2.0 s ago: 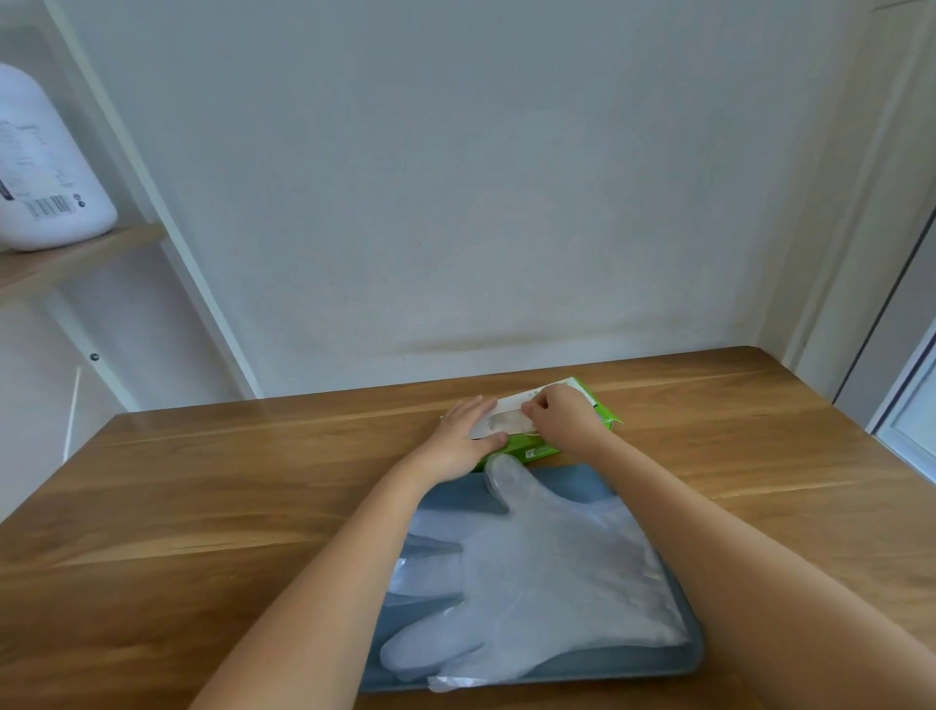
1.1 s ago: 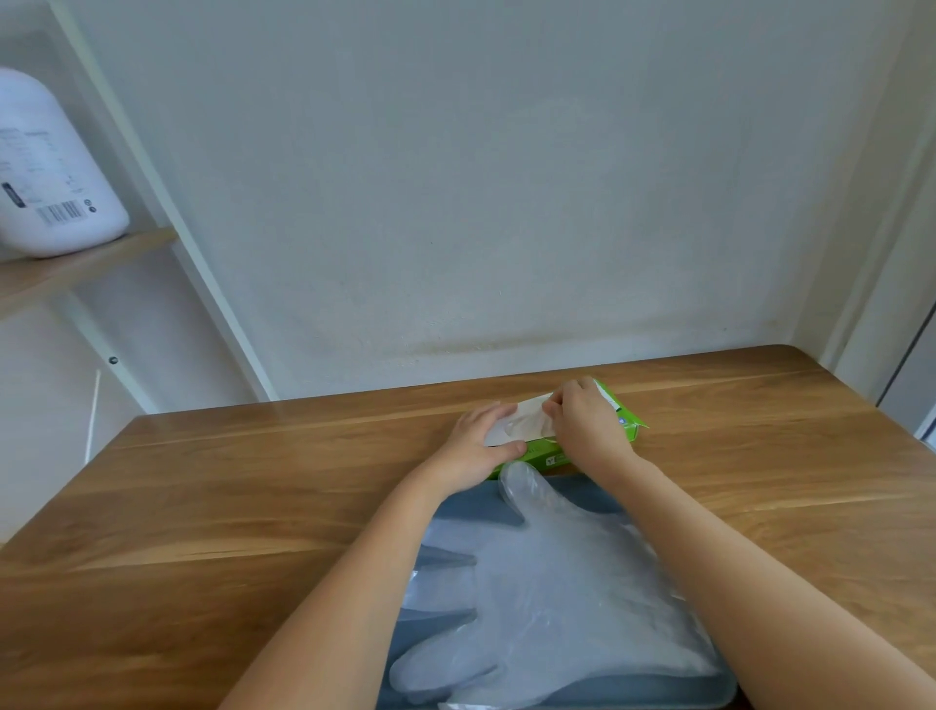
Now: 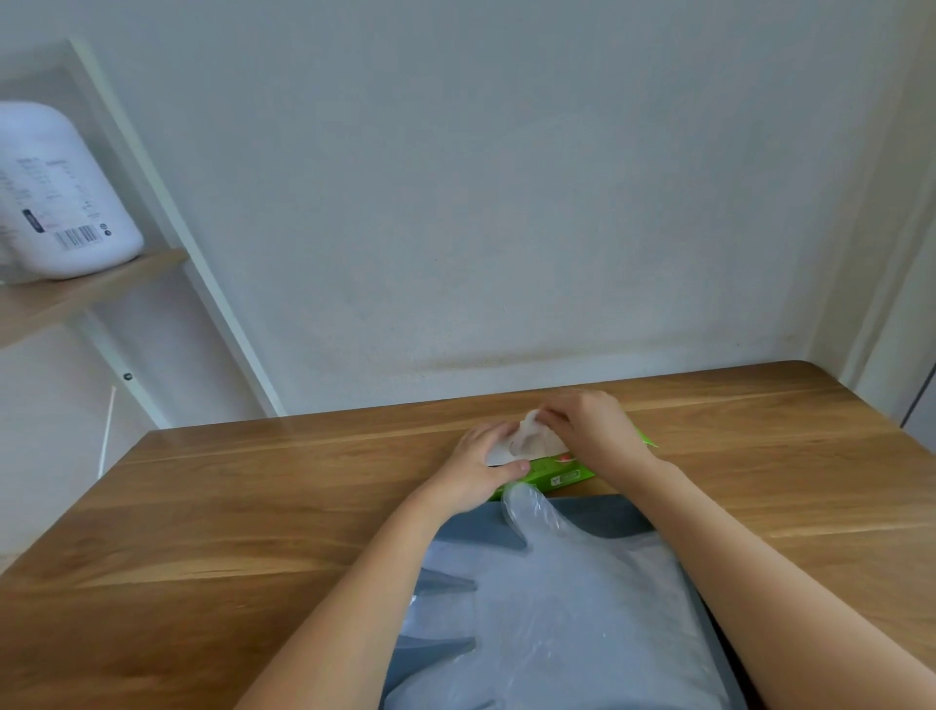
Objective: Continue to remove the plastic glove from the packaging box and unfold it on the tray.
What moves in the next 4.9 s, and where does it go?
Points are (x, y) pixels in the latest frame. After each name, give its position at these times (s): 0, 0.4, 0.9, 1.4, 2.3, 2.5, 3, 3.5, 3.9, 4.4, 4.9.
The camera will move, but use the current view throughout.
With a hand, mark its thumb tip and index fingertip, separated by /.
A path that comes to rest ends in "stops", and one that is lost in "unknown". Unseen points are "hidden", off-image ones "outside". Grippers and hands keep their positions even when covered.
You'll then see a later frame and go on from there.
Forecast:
clear plastic glove: (529, 436) (545, 416) (530, 405) (528, 407) (548, 420) (559, 411) (556, 412) (599, 430) (578, 506) (531, 556) (551, 587)
left hand: (530, 461)/(519, 418) (555, 419)/(543, 394) (529, 402)/(539, 412) (550, 418)/(541, 380) (487, 437)/(533, 438) (498, 447)/(544, 441) (537, 451)/(521, 472) (528, 355)/(527, 352) (560, 466)/(559, 483) (461, 546)/(485, 525) (445, 554)/(451, 528)
right hand: (541, 412)/(547, 426) (550, 402)/(545, 412) (535, 394)/(533, 396) (536, 408)/(544, 409) (572, 383)/(558, 400) (533, 414)/(555, 404) (570, 369)/(568, 388) (591, 385)/(577, 369) (536, 419)/(538, 417) (590, 529)/(603, 544) (632, 559)/(633, 556)

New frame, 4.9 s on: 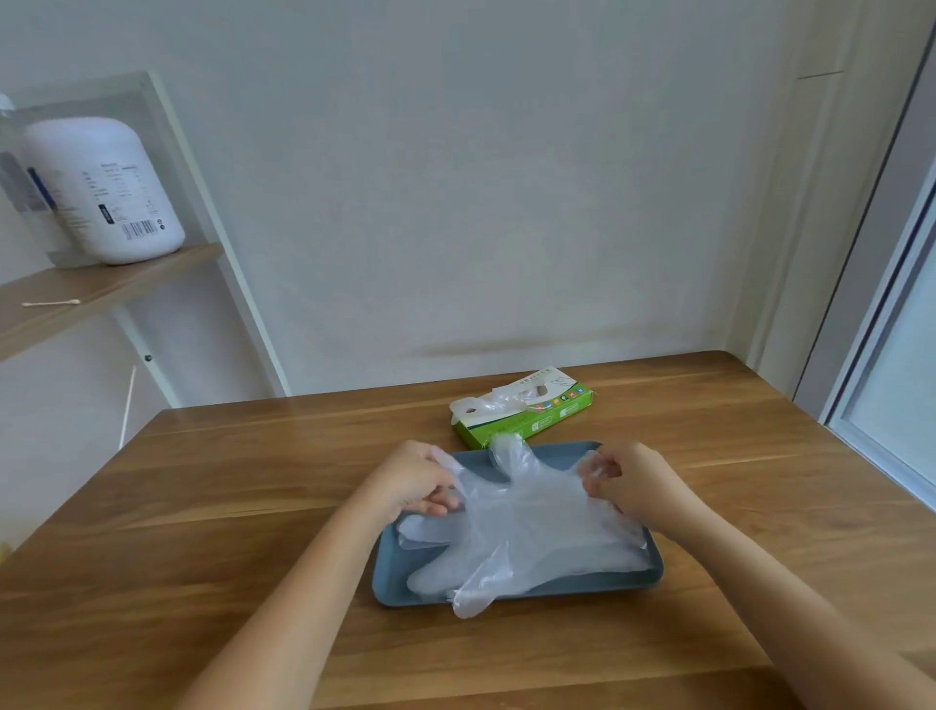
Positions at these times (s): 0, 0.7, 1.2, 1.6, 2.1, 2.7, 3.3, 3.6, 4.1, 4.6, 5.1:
clear plastic glove: (526, 520) (529, 509) (523, 523) (521, 529) (530, 541) (530, 541) (530, 541) (530, 541) (530, 541) (530, 541) hidden
clear plastic glove: (497, 403) (497, 403) (497, 403) (497, 403) (497, 403) (490, 395) (501, 394) (525, 380) (552, 334) (578, 410) (537, 475)
left hand: (447, 482)/(450, 467) (582, 542)/(593, 534) (505, 541)/(454, 501) (462, 497)/(428, 506) (479, 409)/(466, 399) (484, 406)/(488, 404) (510, 403)/(496, 384) (509, 409)/(508, 399) (496, 407)/(497, 420) (565, 356)/(564, 382) (528, 424)/(514, 438)
right hand: (587, 480)/(588, 479) (578, 492)/(569, 461) (579, 546)/(560, 484) (569, 531)/(552, 459) (505, 416)/(504, 390) (492, 397)/(497, 400) (520, 370)/(517, 376) (551, 350)/(544, 355) (561, 279)/(564, 286) (527, 337)/(533, 350) (581, 489)/(549, 454)

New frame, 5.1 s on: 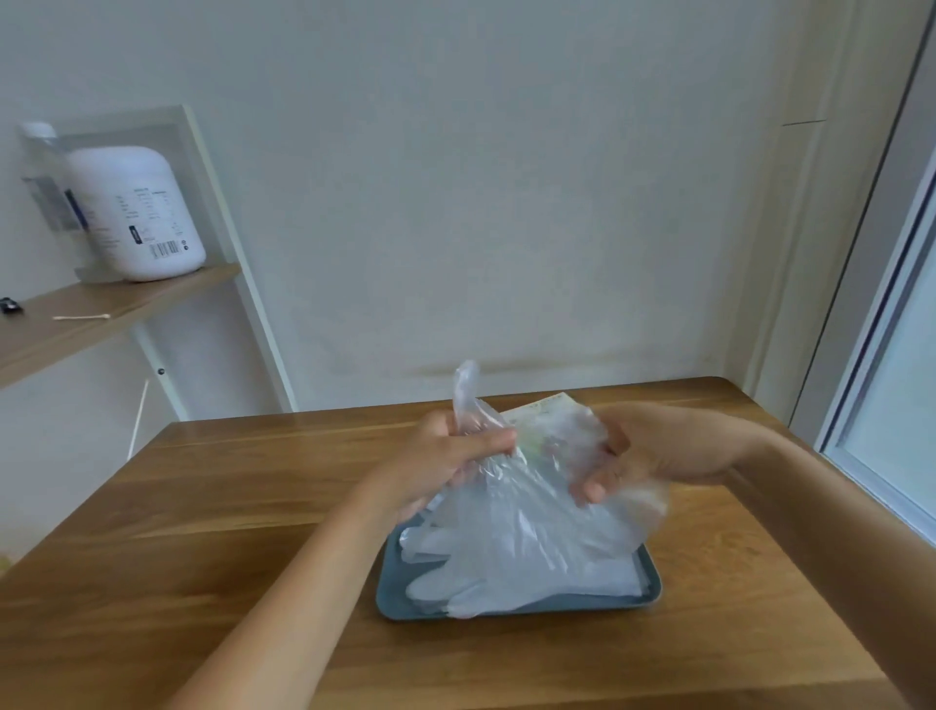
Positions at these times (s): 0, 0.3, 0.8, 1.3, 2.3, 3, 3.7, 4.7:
clear plastic glove: (538, 490) (526, 509) (521, 540) (538, 563) (521, 552) (530, 565) stops
clear plastic glove: hidden (498, 423) (498, 423) (498, 423) (498, 423) (491, 418) (522, 377) (555, 467)
left hand: (530, 441)/(517, 455) (479, 460)/(461, 472) (446, 490)/(428, 499) (560, 531)/(558, 518) (496, 603)/(483, 490) (474, 425)/(480, 414) (508, 443)/(493, 423) (537, 423)/(534, 426)
right hand: (581, 504)/(550, 470) (560, 459)/(563, 474) (569, 494)/(574, 502) (564, 494)/(573, 503) (573, 590)/(546, 501) (505, 430)/(500, 427) (534, 340)/(527, 354) (565, 475)/(536, 419)

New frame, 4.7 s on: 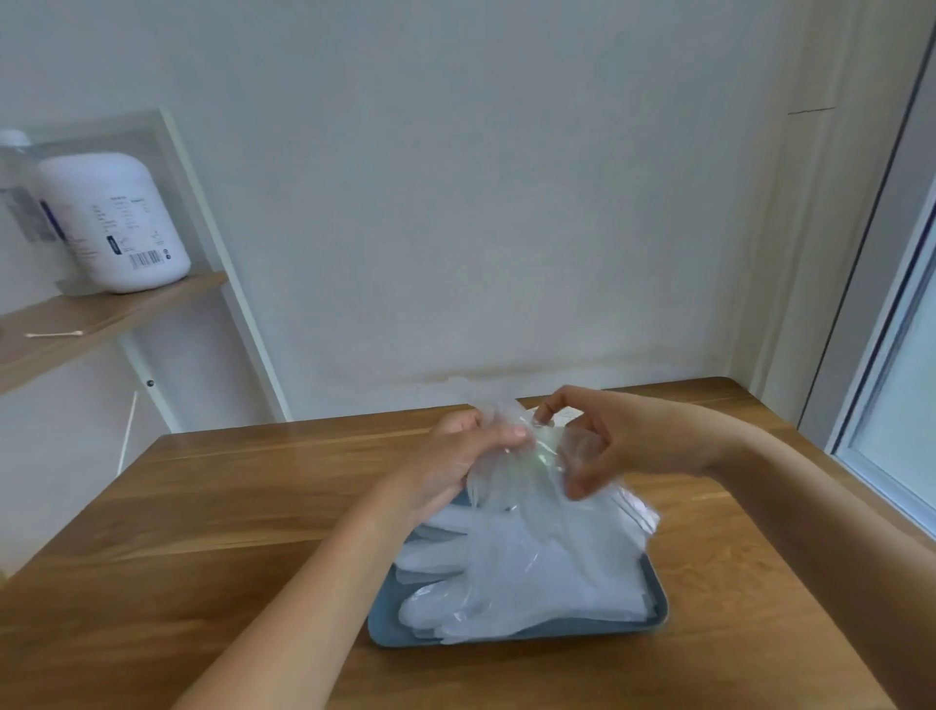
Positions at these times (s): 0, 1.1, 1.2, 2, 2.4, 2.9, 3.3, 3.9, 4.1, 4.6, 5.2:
clear plastic glove: (553, 486) (529, 550) (529, 557) (547, 578) (543, 559) (529, 558) (511, 566) (531, 575) stops
clear plastic glove: hidden hidden hidden hidden hidden hidden hidden (511, 435) (507, 439) (521, 429) (523, 374)
left hand: (533, 440)/(531, 440) (476, 507)/(442, 523) (476, 510)/(437, 524) (560, 564)/(564, 562) (560, 573)/(532, 480) (547, 557)/(547, 503) (499, 620)/(477, 508) (494, 444)/(483, 410) (508, 457)/(491, 418) (510, 455)/(494, 417) (496, 426)/(491, 393)
right hand: (564, 495)/(533, 434) (571, 496)/(582, 510) (578, 501)/(587, 516) (570, 513)/(574, 508) (576, 521)/(572, 480) (545, 596)/(527, 517) (555, 613)/(524, 522) (517, 433)/(513, 436) (501, 442)/(509, 443) (525, 409)/(524, 420) (560, 333)/(548, 352)

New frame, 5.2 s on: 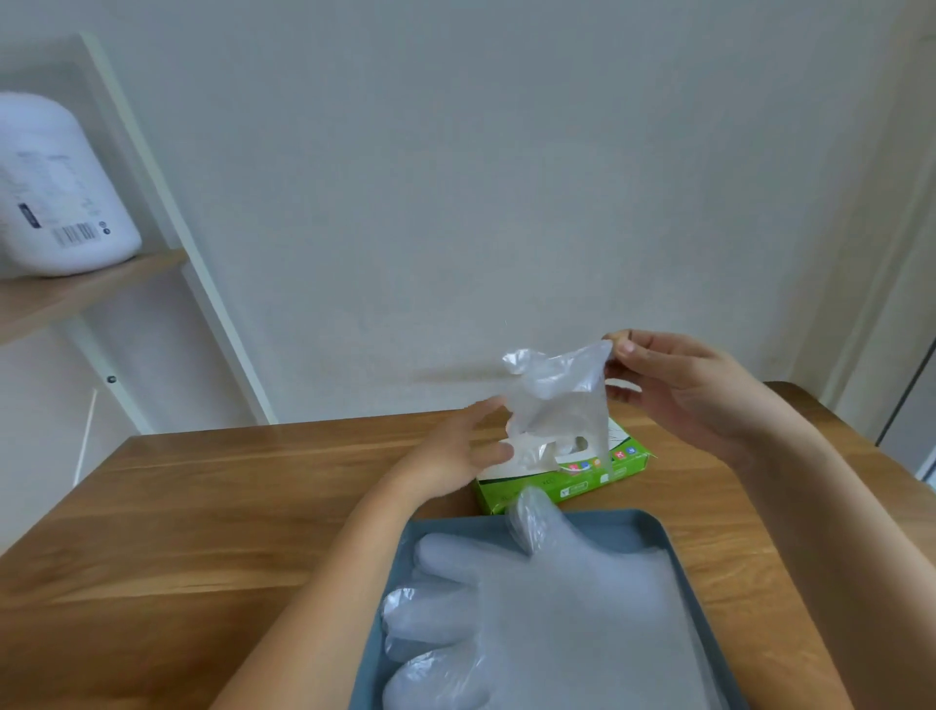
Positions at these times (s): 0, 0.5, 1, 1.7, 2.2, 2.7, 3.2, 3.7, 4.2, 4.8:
clear plastic glove: (559, 398) (566, 494) (548, 556) (611, 597) (585, 629) (531, 617) (542, 625) (563, 617) (544, 627) (560, 634)
left hand: (516, 448)/(508, 403) (576, 475)/(567, 460) (505, 470)/(498, 521) (499, 520)/(431, 427) (536, 532)/(553, 581) (505, 524)/(468, 570) (453, 553)/(443, 561) (594, 623)/(569, 551) (551, 697)/(502, 544) (524, 474)/(502, 425)
right hand: (617, 345)/(592, 365) (595, 427)/(591, 466) outside/(595, 538) (663, 526)/(626, 522) (646, 550)/(717, 648) (619, 558)/(650, 627) (631, 581)/(664, 610) (624, 570)/(646, 519) outside/(561, 570) (536, 449)/(536, 448)

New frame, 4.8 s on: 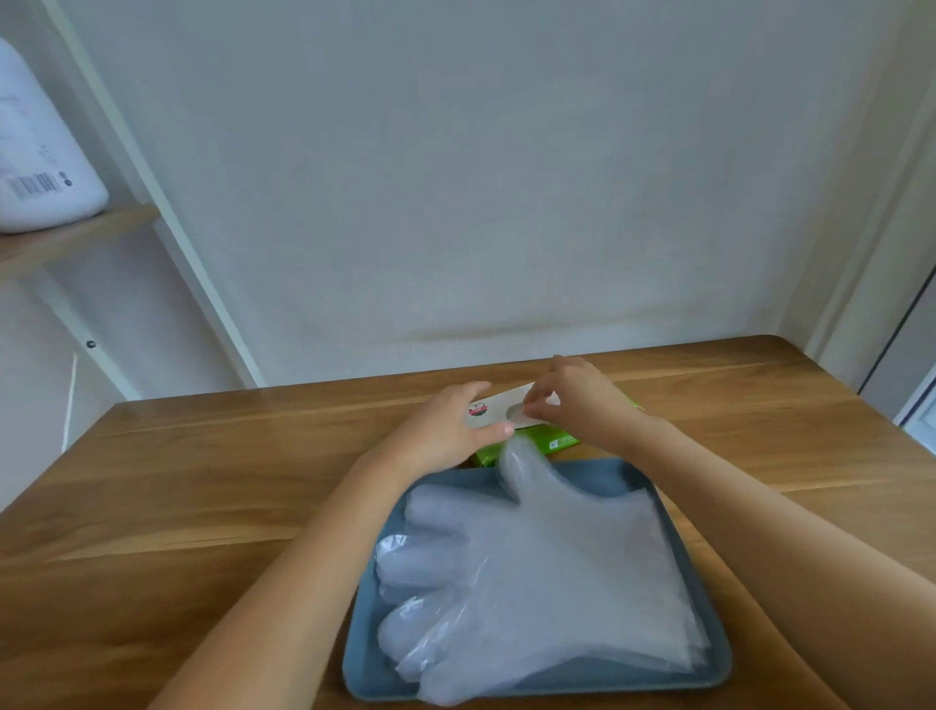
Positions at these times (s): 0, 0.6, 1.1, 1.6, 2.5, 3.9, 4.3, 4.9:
clear plastic glove: hidden (520, 412) (532, 402) (604, 308) (572, 451) (615, 434) (557, 403) (588, 432)
clear plastic glove: hidden hidden hidden (610, 316) (663, 518) (676, 467) (717, 479) (773, 583)
left hand: (513, 426)/(491, 381) (500, 408)/(502, 388) (510, 425)/(502, 388) (506, 417)/(500, 390) (528, 344)/(497, 408) (599, 430)/(598, 444) (512, 366)/(521, 382) (544, 431)/(565, 409)
right hand: (525, 403)/(525, 403) (528, 402)/(529, 408) (551, 367)/(544, 376) (644, 239)/(627, 260) (607, 378)/(607, 402) (685, 316)/(685, 407) (746, 418)/(779, 455) (583, 398)/(562, 417)

